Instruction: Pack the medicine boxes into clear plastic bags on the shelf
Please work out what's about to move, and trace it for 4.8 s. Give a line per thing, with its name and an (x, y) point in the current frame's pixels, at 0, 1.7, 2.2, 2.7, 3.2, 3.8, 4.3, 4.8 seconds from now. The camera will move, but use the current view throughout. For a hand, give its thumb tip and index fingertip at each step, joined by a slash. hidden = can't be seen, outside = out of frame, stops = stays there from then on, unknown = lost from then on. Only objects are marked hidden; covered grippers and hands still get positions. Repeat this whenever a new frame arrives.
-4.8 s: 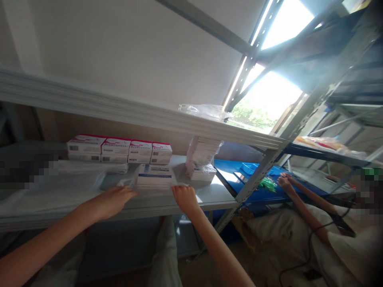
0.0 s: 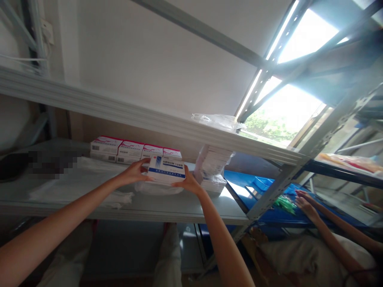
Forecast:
stack of blue-and-white medicine boxes: (166, 171) (175, 147) stops
left hand: (152, 179)/(154, 160) (168, 152)/(168, 148) (162, 154)/(160, 145) (139, 186)/(139, 189) (155, 170)/(156, 175) (154, 188)/(148, 189) (154, 184)/(153, 181) (140, 175)/(140, 173)

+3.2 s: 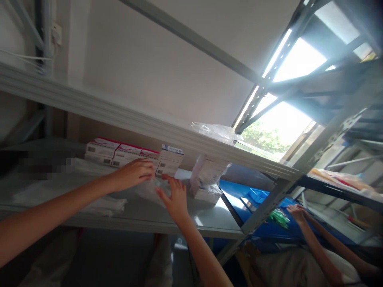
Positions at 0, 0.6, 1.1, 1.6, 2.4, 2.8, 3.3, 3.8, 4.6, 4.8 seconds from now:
clear plastic bag: (153, 189) (160, 192) (160, 194) (157, 194) (158, 192) (165, 193) (171, 196) (164, 212) (155, 194) (154, 198)
left hand: (152, 177)/(153, 182) (150, 195)/(143, 196) (150, 191)/(148, 188) (136, 181)/(136, 179) (138, 188)/(139, 178) (134, 191)/(136, 185) (141, 181)/(139, 182) (135, 169)/(134, 169) (135, 173)/(131, 167) (139, 209)/(139, 192)
right hand: (159, 187)/(163, 178) (169, 185)/(166, 184) (165, 188)/(163, 186) (180, 193)/(178, 192) (183, 191)/(183, 190) (204, 191)/(202, 190) (216, 187)/(213, 184) (213, 181)/(211, 181) (184, 197)/(186, 190) (164, 214)/(173, 199)

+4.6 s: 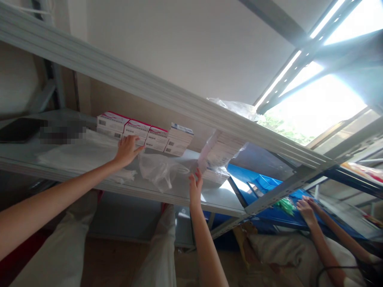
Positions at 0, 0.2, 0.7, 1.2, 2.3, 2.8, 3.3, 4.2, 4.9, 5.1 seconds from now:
clear plastic bag: (163, 170) (161, 172) (160, 173) (162, 176) (167, 176) (169, 176) (168, 177) (166, 176) (163, 179) (163, 180)
left hand: (143, 148)/(139, 142) (147, 181)/(147, 166) (143, 176)/(145, 180) (122, 171)/(127, 177) (160, 180)/(161, 170) (162, 183)/(164, 173) (158, 170)/(155, 161) (158, 169)/(150, 159) (157, 198)/(166, 192) (137, 208)/(138, 216)
right hand: (191, 175)/(193, 169) (170, 188)/(180, 175) (173, 189)/(171, 186) (195, 192)/(194, 193) (165, 183)/(169, 175) (183, 183)/(189, 175) (161, 167)/(161, 162) (170, 180)/(173, 171) (186, 178)/(187, 171) (156, 159)/(156, 153)

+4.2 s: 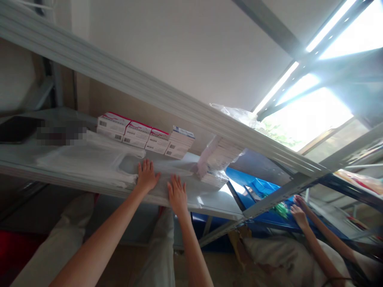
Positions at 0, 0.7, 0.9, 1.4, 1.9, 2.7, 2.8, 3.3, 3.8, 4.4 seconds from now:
clear plastic bag: (168, 179) (165, 183) (164, 184) (165, 188) (161, 194) (90, 156) (86, 156) (82, 158) (79, 158) (80, 155)
left hand: (159, 172)/(152, 162) (161, 204)/(170, 198) (140, 213)/(140, 221) (143, 203)/(144, 208) (134, 205)/(138, 211) (46, 160)/(51, 163) (37, 160)/(43, 164) (32, 164)/(40, 168) (46, 163)/(47, 170) (30, 156)/(26, 151)
right hand: (172, 184)/(175, 175) (188, 182)/(188, 175) (159, 162)/(158, 157) (149, 167)/(150, 163) (156, 161)/(157, 162) (98, 127)/(98, 129) (92, 129)/(92, 131) (92, 131)/(93, 132) (91, 130)/(91, 131) (74, 127)/(81, 121)

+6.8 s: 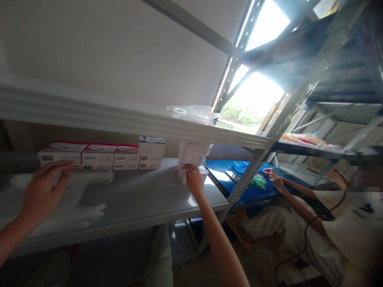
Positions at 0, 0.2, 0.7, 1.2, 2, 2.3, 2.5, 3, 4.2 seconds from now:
stack of blue-and-white medicine boxes: (194, 175) (194, 175) (197, 179) (185, 184) (136, 187) stops
clear plastic bag: (194, 171) (194, 171) (198, 174) (185, 179) (136, 180) (137, 179) (136, 179) (133, 177) (136, 182)
right hand: (188, 175)/(179, 169) (201, 170)/(196, 164) (198, 168)/(196, 168) (185, 169)/(184, 169) (142, 173)/(145, 174) (155, 167)/(155, 169) (157, 166)/(155, 168) (166, 163)/(162, 166) (158, 188)/(155, 189)

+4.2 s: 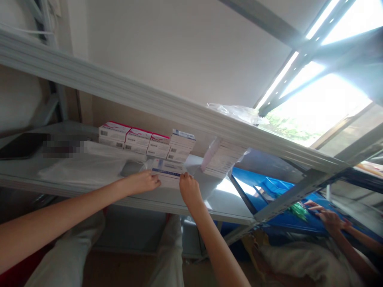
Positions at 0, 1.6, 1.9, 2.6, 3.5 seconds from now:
clear plastic bag: (167, 169) (166, 182) (165, 183) stops
left hand: (153, 181)/(154, 185) (154, 159)/(159, 164) (146, 180)/(150, 174) (161, 178)/(161, 153) (149, 187)/(152, 174)
right hand: (186, 180)/(183, 180) (183, 168)/(178, 168) (183, 187)/(181, 174) (173, 178)/(184, 161) (177, 190)/(183, 176)

